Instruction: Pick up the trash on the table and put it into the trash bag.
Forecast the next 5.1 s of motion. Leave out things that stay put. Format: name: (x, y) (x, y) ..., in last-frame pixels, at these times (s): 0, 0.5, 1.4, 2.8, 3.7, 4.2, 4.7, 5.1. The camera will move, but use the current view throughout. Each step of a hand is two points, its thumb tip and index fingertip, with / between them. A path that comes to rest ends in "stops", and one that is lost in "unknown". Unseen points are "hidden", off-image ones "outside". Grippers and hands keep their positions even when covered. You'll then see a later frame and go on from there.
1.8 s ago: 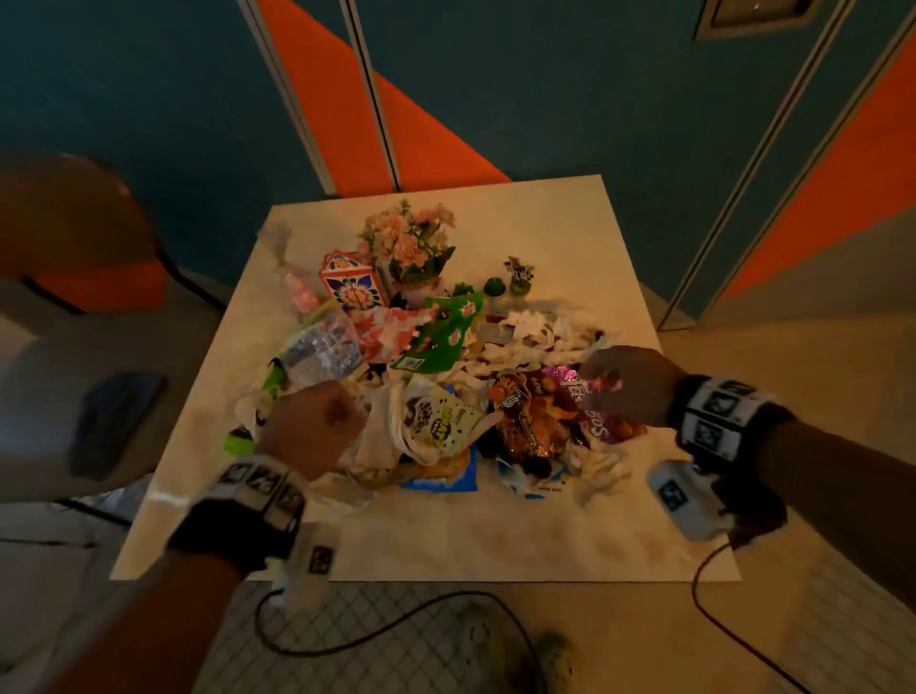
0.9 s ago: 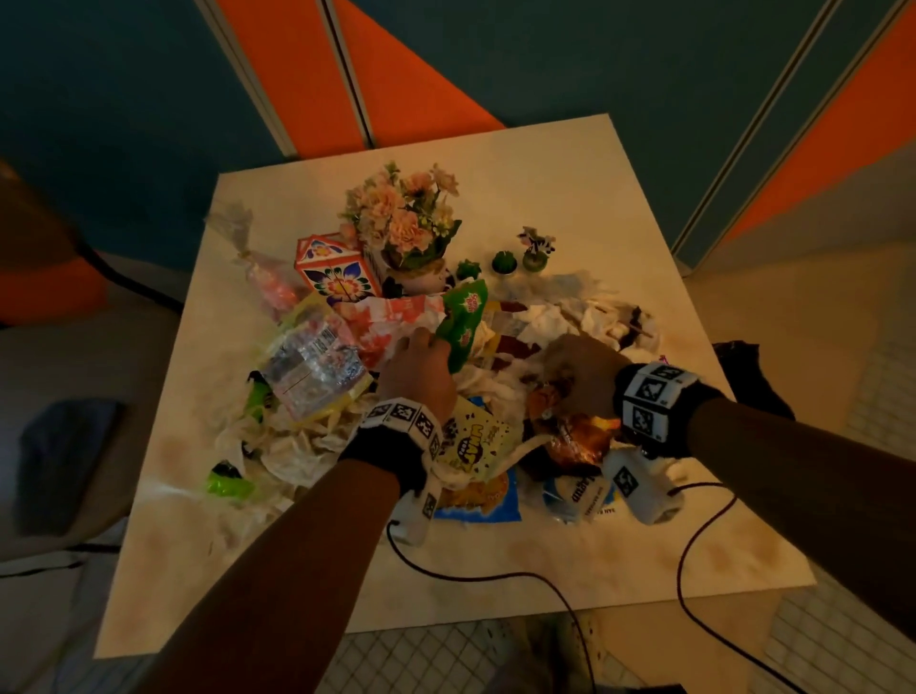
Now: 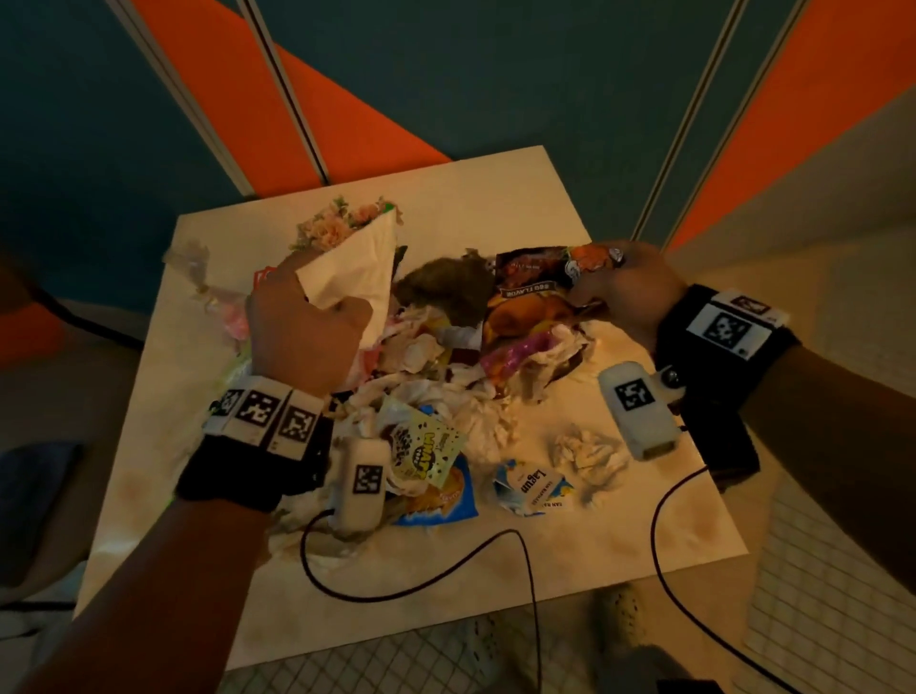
green snack packet with white back: (355, 268) (609, 216) hidden hidden hidden hidden hidden hidden
orange and dark chip bag: (534, 296) (727, 251) (767, 384) hidden hidden hidden (680, 401) (680, 401)
large wad of white tissue: (498, 339) (498, 339) (498, 339) (527, 339) (488, 337) (488, 229) (731, 246) (726, 369)
smaller wad of white tissue: (561, 355) (561, 355) (561, 355) (555, 355) (550, 334) (636, 318) (805, 345) (873, 410)
left hand: (355, 295)/(331, 254) (590, 226)/(562, 186) (700, 388)/(673, 385) (533, 359)/(527, 308) (509, 376)/(496, 355) (496, 222)/(502, 209) (734, 241)/(752, 226) (742, 358)/(721, 351)
right hand: (569, 302)/(562, 287) (773, 244)/(774, 228) (807, 365)/(834, 347) (568, 378)/(555, 321) (572, 351)/(581, 338) (646, 314)/(669, 310) (827, 341)/(855, 332) (905, 408)/(910, 403)

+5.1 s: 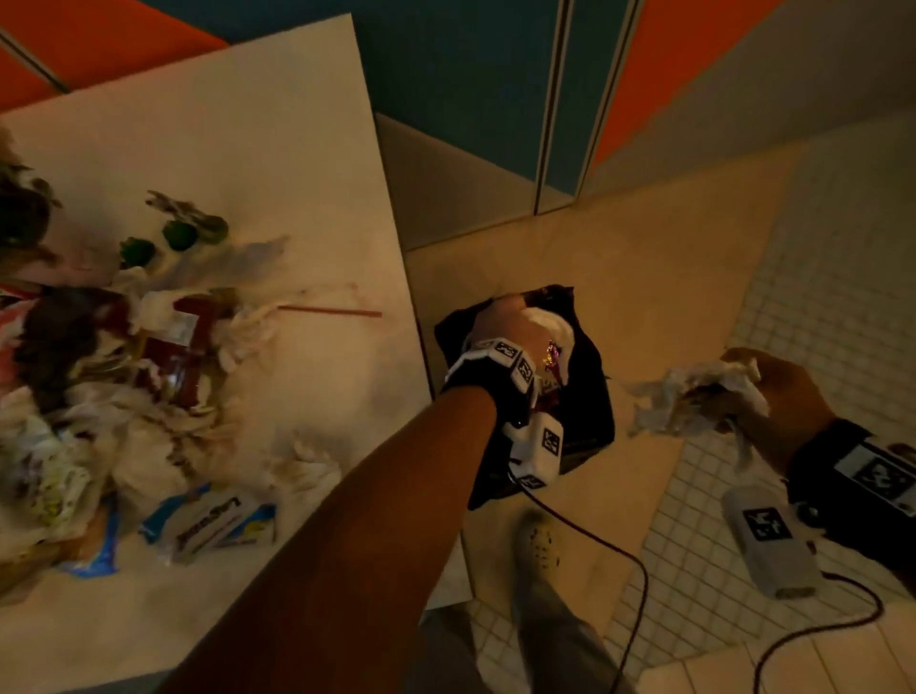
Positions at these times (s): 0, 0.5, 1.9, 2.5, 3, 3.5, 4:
smaller wad of white tissue: (694, 398) (631, 406) hidden hidden hidden hidden hidden
dark red Cheezy snack bag: (180, 351) (180, 351) (180, 351) (175, 377) (157, 364) (84, 292) (177, 246)
bunch of brown paper and red-white wrapper: (50, 341) (50, 341) (50, 341) outside outside outside outside
left hand: (545, 329)/(534, 315) (526, 340)/(517, 332) (21, 355)/(21, 341) (92, 375)/(89, 329) outside outside outside
right hand: (722, 402)/(720, 400) (643, 396)/(653, 402) (219, 352)/(207, 288) (168, 366)/(144, 347) (183, 327)/(169, 321) (141, 280)/(127, 264) (240, 272)/(212, 199)

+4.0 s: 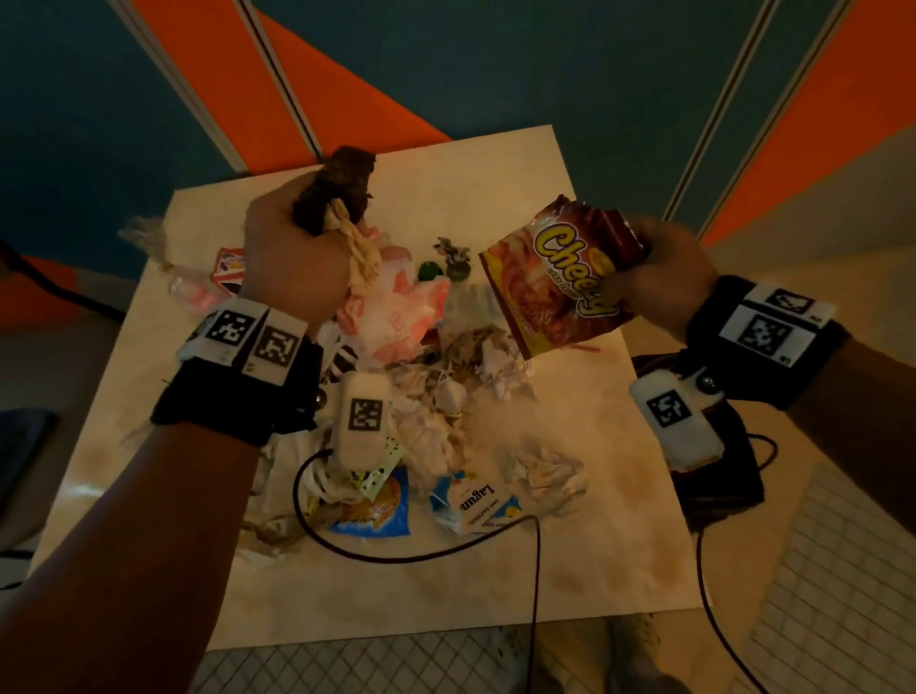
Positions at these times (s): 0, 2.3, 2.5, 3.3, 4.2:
dark red Cheezy snack bag: (561, 275) hidden hidden (701, 468) (701, 468)
crushed red soda can: (407, 332) (407, 332) (407, 332) (407, 332) (420, 355)
crumpled brown and white paper: (490, 361) (490, 361) (490, 361) (490, 361) (471, 355)
right hand: (601, 297)/(582, 247) (716, 449)/(703, 418) (755, 417)/(743, 400) (541, 370)/(526, 333) (486, 371)/(473, 338)

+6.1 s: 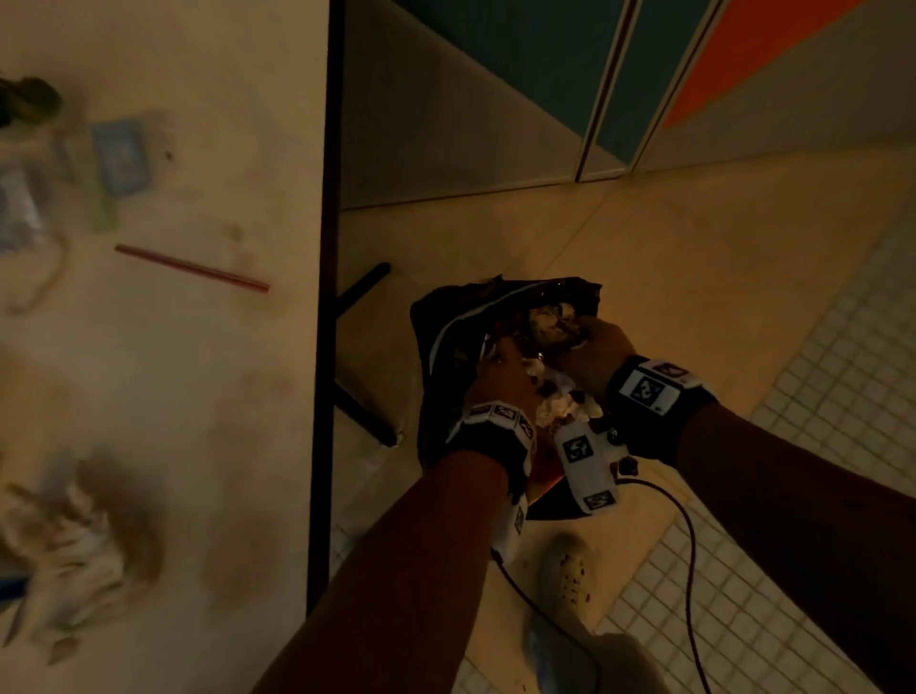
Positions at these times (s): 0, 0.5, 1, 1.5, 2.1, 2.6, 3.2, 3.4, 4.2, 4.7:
white and blue Laguna wrapper: outside outside outside outside outside outside outside outside (59, 204) outside
crumpled tissue ball: (69, 555) (69, 555) (69, 555) (69, 555) (58, 564) (116, 406) (191, 318) (166, 318) (172, 373) hidden
red straw: (192, 268) (192, 268) (192, 268) (192, 268) (192, 268) (192, 268) (149, 266) (130, 258) (149, 341) (129, 336)
clear plastic wrapper with blue label: (114, 160) (114, 160) (114, 160) (114, 160) (114, 160) (114, 160) (114, 160) (114, 160) (98, 182) (22, 132)

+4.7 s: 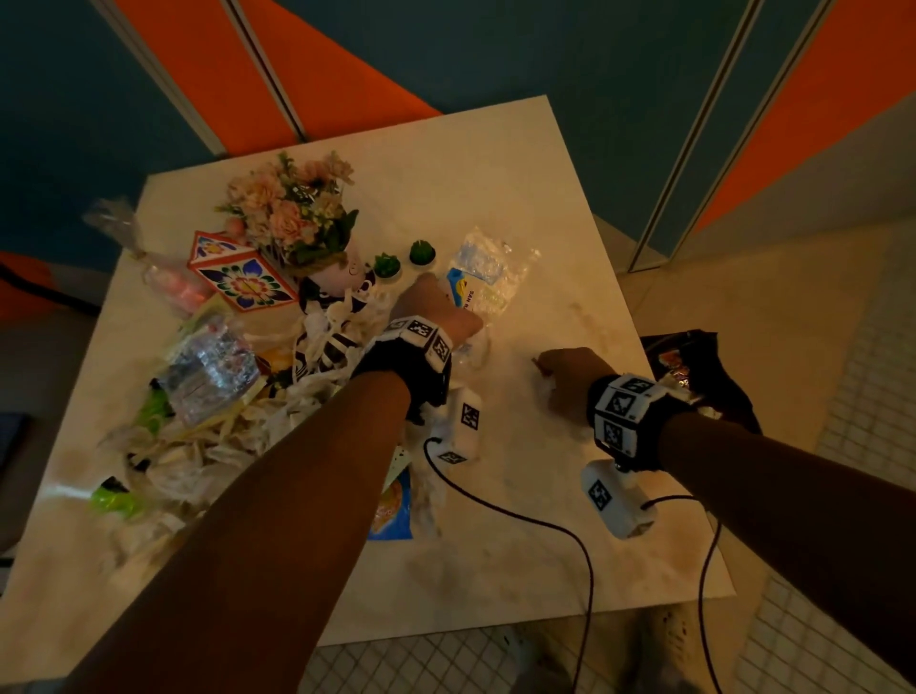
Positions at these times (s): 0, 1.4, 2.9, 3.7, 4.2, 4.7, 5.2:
white and blue Laguna wrapper: (459, 288) (677, 424) hidden hidden hidden hidden hidden
clear plastic wrapper with blue label: (491, 266) (690, 410) hidden hidden hidden hidden hidden
black-and-white striped wrapper with tissue: (326, 341) hidden hidden (340, 312) (351, 307) (326, 307) (335, 302)
crumpled patterned paper scrap: (447, 396) (447, 396) (447, 396) (447, 396) (428, 402) (449, 402) (482, 421)
left hand: (477, 320)/(441, 295) (697, 437)/(655, 429) (377, 279)/(373, 295) (364, 340)/(372, 314) (345, 333)/(349, 314) (322, 332)/(317, 308) (337, 323)/(327, 294)
right hand: (546, 388)/(540, 364) (766, 410)/(770, 411) (506, 334)/(497, 311) (482, 345)/(472, 345) (415, 455)/(419, 392) (436, 441)/(441, 399) (485, 454)/(478, 430)

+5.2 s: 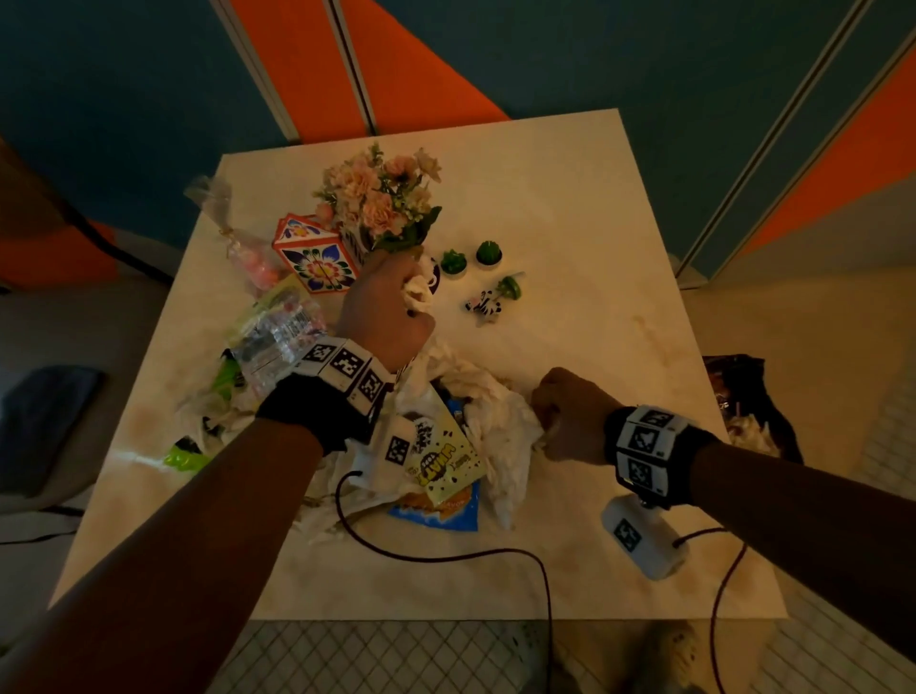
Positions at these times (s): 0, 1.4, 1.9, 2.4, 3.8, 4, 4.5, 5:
black-and-white striped wrapper with tissue: (418, 293) (843, 331) (745, 405) hidden hidden hidden hidden hidden
crumpled patterned paper scrap: (544, 422) (872, 395) (784, 439) hidden hidden hidden hidden hidden
blue snack packet: (441, 504) (441, 504) (441, 504) (441, 504) (441, 504) (441, 504) (441, 504) (456, 474)
left hand: (423, 314)/(416, 285) (863, 291)/(870, 275) (756, 417)/(733, 397) (726, 435)/(693, 419) (497, 326)/(489, 319) (416, 370)/(409, 364) (488, 483)/(434, 394) (466, 458)/(421, 380)
right hand: (547, 454)/(545, 430) (904, 426)/outside (802, 458)/(811, 450) (729, 459)/(726, 442) (653, 408)/(647, 384) (558, 411)/(547, 373) (498, 443)/(476, 380) (522, 411)/(511, 362)

